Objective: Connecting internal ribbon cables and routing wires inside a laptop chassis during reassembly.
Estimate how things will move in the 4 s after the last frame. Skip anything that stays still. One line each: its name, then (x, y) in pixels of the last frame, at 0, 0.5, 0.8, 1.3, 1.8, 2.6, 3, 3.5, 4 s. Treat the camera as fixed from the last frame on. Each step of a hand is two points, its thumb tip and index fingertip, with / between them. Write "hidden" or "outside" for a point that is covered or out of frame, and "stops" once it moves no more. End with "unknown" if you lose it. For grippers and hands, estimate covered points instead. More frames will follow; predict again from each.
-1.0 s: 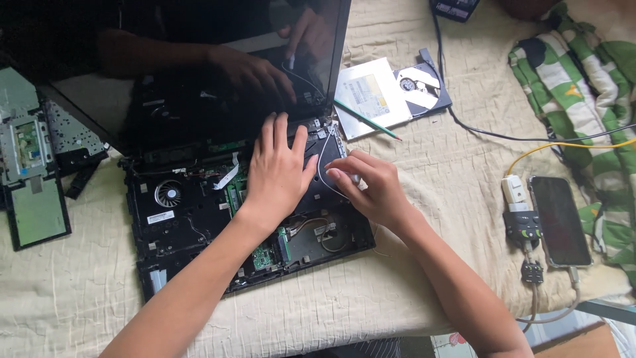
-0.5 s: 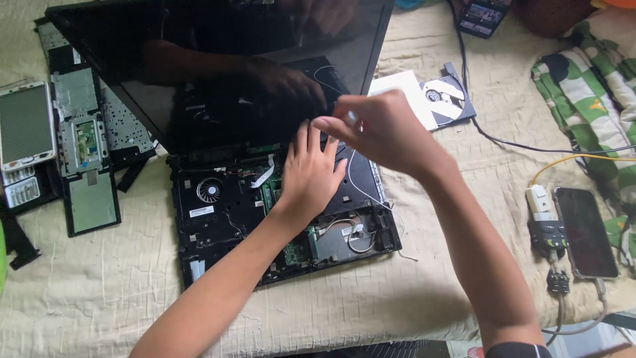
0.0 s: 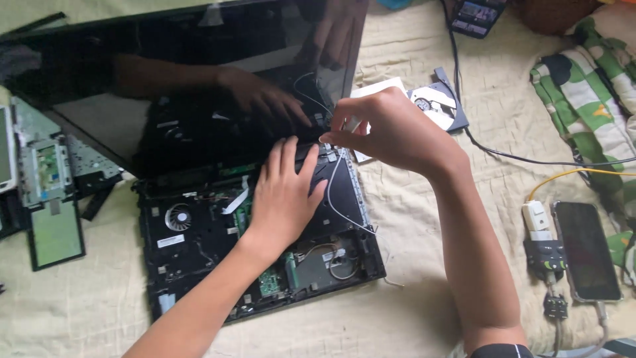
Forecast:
small silver screwdriver: (351, 126) (337, 128) hidden hidden hidden hidden hidden (336, 108) (364, 91)
left hand: (320, 184)/(315, 149) (320, 185)/(314, 151) (326, 188)/(313, 153) (343, 210)/(313, 151) (343, 209)/(314, 150) (341, 208)/(313, 149) (338, 201)/(303, 153) (333, 197)/(302, 155) (109, 186)/(86, 137)
right hand: (332, 141)/(334, 138) (333, 141)/(328, 136) (329, 134)/(321, 125) (325, 136)/(317, 126) (326, 136)/(321, 126) (328, 135)/(323, 125) (318, 136)/(311, 129) (322, 117)/(326, 113) (347, 95)/(341, 84)

